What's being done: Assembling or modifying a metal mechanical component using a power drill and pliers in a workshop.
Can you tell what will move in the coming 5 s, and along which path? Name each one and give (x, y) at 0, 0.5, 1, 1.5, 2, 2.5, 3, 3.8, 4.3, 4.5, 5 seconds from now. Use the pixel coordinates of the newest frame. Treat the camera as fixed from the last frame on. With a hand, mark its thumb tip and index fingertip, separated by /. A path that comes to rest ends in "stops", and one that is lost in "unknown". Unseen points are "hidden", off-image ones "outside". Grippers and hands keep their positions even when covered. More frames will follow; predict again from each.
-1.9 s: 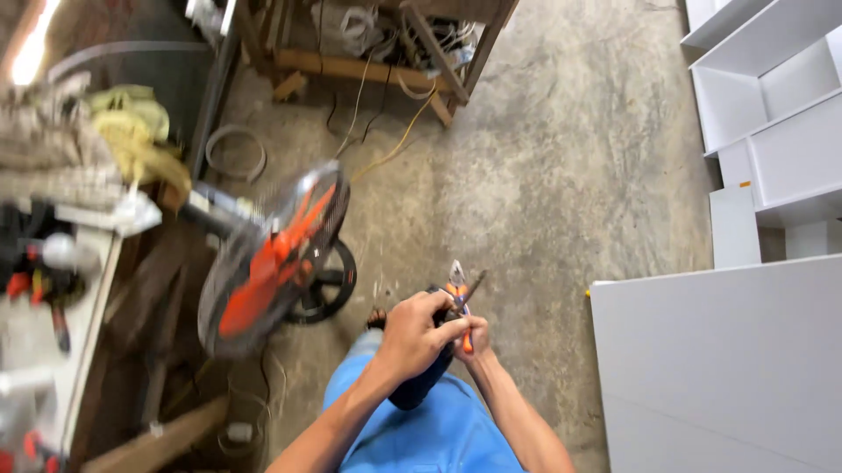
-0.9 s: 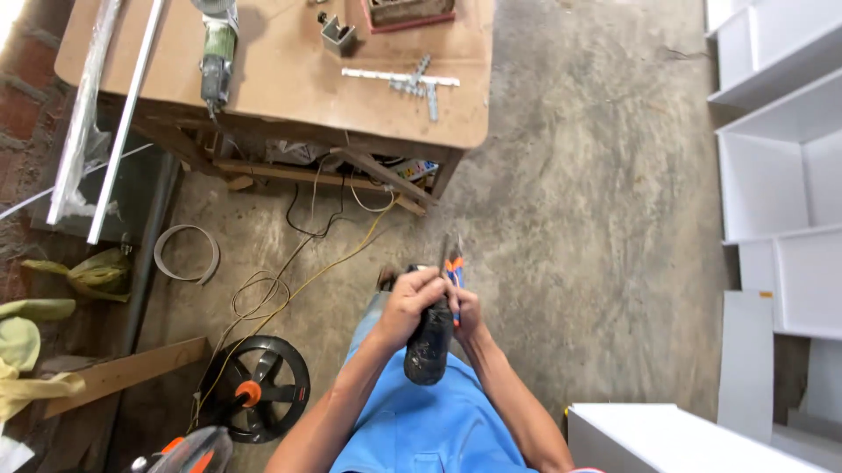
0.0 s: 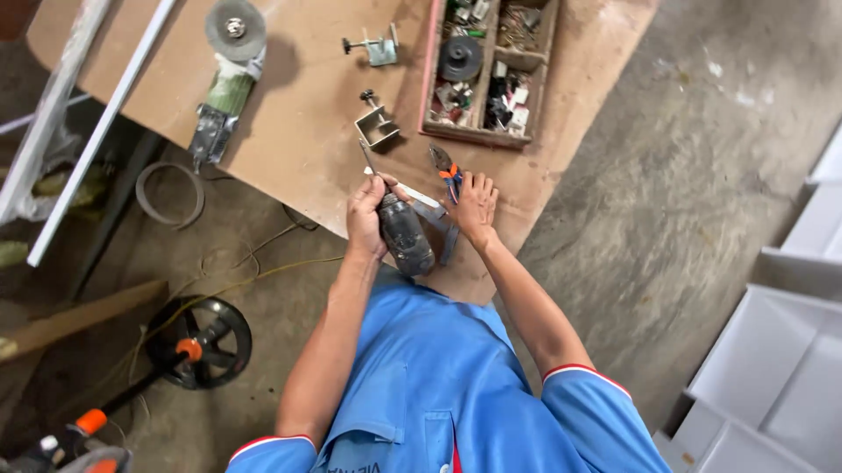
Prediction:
black cordless drill: (405, 234) (418, 249) (414, 246) (417, 248) (423, 250) (408, 261) (406, 265) (407, 274) (403, 268) (399, 260) (399, 269)
orange and blue pliers: (449, 175) (456, 174) (456, 174) (456, 174) (456, 174) (441, 174) (449, 188) (449, 146) (442, 162) (450, 146) (480, 219)
left hand: (377, 176)/(392, 182) (362, 201)/(373, 191) (338, 183)/(357, 184) (363, 190)/(375, 187) (408, 198)/(418, 202) (402, 206)/(413, 215) (397, 211)/(403, 218) (402, 215)/(411, 227) (403, 215)/(408, 223) (401, 213)/(404, 221) (418, 234)/(411, 233)
right hand: (443, 201)/(462, 175) (386, 231)/(384, 210) (366, 218)/(373, 234) (382, 206)/(377, 214) (426, 198)/(419, 178) (454, 201)/(460, 165) (472, 219)/(460, 188) (469, 183)/(458, 159) (472, 185)/(461, 159) (481, 185)/(471, 168) (499, 244)/(484, 239)

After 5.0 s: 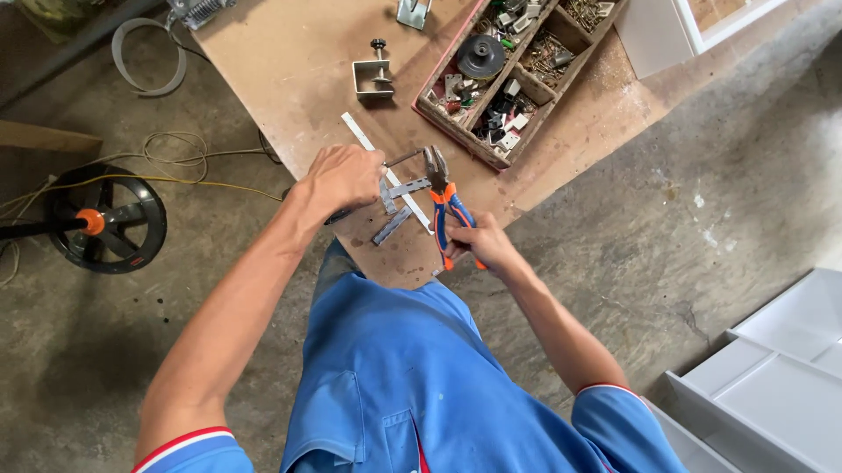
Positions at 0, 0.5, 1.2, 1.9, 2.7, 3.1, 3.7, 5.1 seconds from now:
black cordless drill: (339, 208) (334, 196) (348, 206) (343, 203) (353, 228) (352, 227) (359, 206) (325, 224)
orange and blue pliers: (445, 202) (428, 182) (411, 202) (406, 222) (423, 221) (417, 223) (422, 220) (469, 216)
left hand: (373, 180)/(368, 178) (387, 176)/(378, 175) (386, 163)/(375, 168) (380, 185)/(374, 187) (399, 186)/(389, 190) (398, 185)/(392, 194) (395, 195)/(385, 193) (385, 204)/(381, 198)
right hand: (451, 230)/(439, 220) (423, 205)/(423, 196) (398, 230)/(405, 183) (393, 272)/(392, 237) (408, 274)/(407, 234) (409, 271)/(403, 226) (424, 269)/(410, 231) (427, 168)/(415, 175)

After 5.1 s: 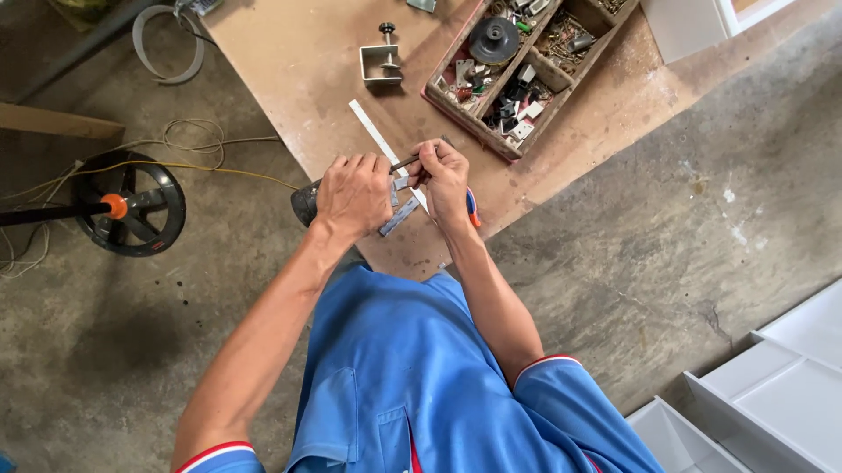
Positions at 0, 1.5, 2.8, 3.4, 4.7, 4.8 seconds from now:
black cordless drill: (322, 198) (316, 168) (349, 162) (321, 138) (321, 132) (320, 128)
orange and blue pliers: (471, 206) (471, 206) (471, 206) (456, 163) (338, 83) (337, 84)
left hand: (383, 180)/(380, 173) (377, 154)/(371, 149) (351, 164)/(347, 142) (324, 106)/(328, 81) (332, 79)/(343, 65) (331, 75)/(342, 64)
right hand: (428, 143)/(416, 151) (441, 107)/(435, 102) (418, 126)/(417, 122) (451, 205)/(477, 173) (376, 150)/(365, 122) (371, 149)/(362, 120)

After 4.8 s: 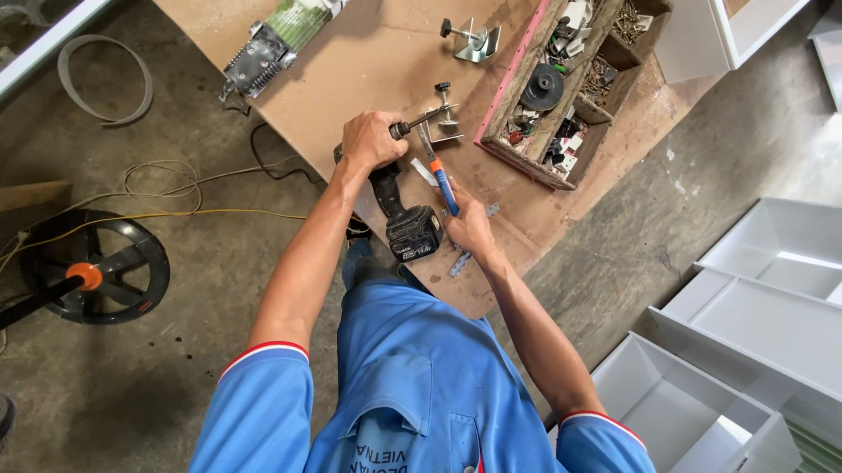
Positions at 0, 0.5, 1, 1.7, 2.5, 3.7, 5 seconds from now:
orange and blue pliers: (438, 171) (436, 167) (432, 158) (432, 152) (434, 154) (420, 151) (431, 136)
left hand: (400, 143)/(405, 128) (401, 141)/(404, 129) (400, 146)/(403, 134) (400, 162)/(400, 130) (406, 158)/(404, 129) (403, 148)/(396, 133) (401, 131)/(394, 121)
right hand: (450, 214)/(437, 186) (441, 217)/(433, 180) (447, 204)/(441, 167) (445, 200)/(436, 181) (446, 202)/(441, 157) (410, 192)/(420, 175) (439, 190)/(445, 158)

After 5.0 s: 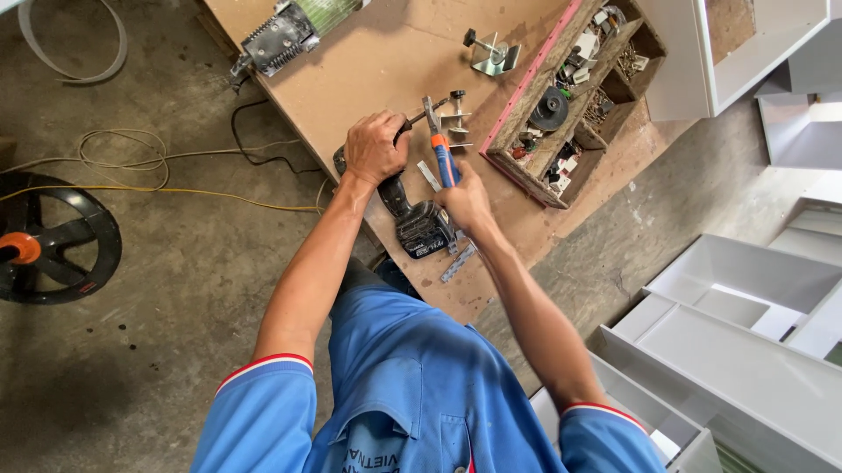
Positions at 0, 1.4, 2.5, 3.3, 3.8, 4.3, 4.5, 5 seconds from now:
orange and blue pliers: (439, 146) (424, 164) (457, 154) (444, 142) (438, 146) (442, 148) (446, 148) (448, 175)
left hand: (411, 136)/(405, 124) (411, 137)/(404, 131) (406, 138)/(403, 133) (406, 141)/(400, 138) (406, 140)/(400, 135) (407, 141)/(406, 130) (409, 142)/(405, 134) (421, 153)/(420, 140)
right hand: (441, 201)/(449, 169) (430, 206)/(441, 156) (467, 195)/(450, 150) (451, 187)/(459, 125) (437, 194)/(462, 138) (447, 198)/(463, 135) (442, 199)/(463, 147) (427, 209)/(448, 180)

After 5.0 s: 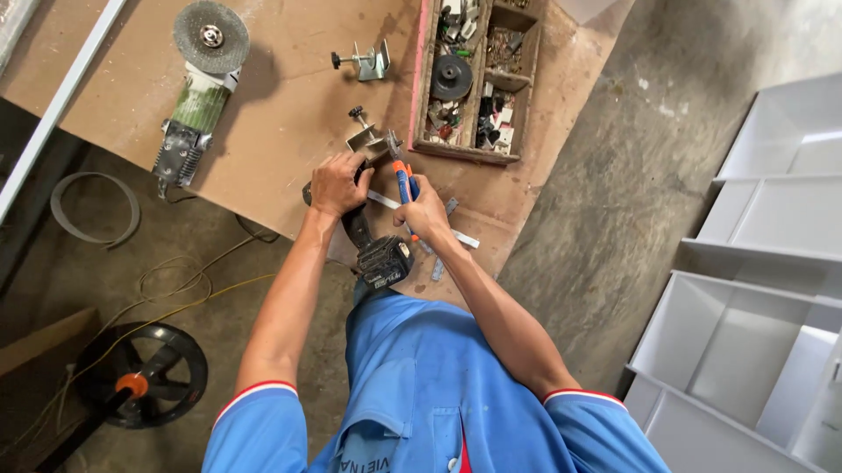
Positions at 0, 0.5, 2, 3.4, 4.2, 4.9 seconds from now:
black cordless drill: (358, 227) (345, 201) (370, 228) (376, 214) (376, 212) (376, 198)
orange and blue pliers: (403, 177) (394, 172) (366, 212) (376, 200) (366, 199) (369, 198)
square metal clamp with black knob: (366, 138) (366, 138) (408, 160) (409, 134) (386, 116) (395, 112)
left hand: (371, 171)/(364, 161) (392, 185)/(405, 194) (376, 217)/(387, 219) (386, 210)/(394, 212) (373, 210)/(380, 211) (378, 209)/(386, 210)
right hand: (397, 218)/(408, 181) (387, 216)/(418, 163) (393, 182)/(399, 173) (438, 113)/(428, 114) (386, 145)/(389, 124) (404, 121)/(405, 116)

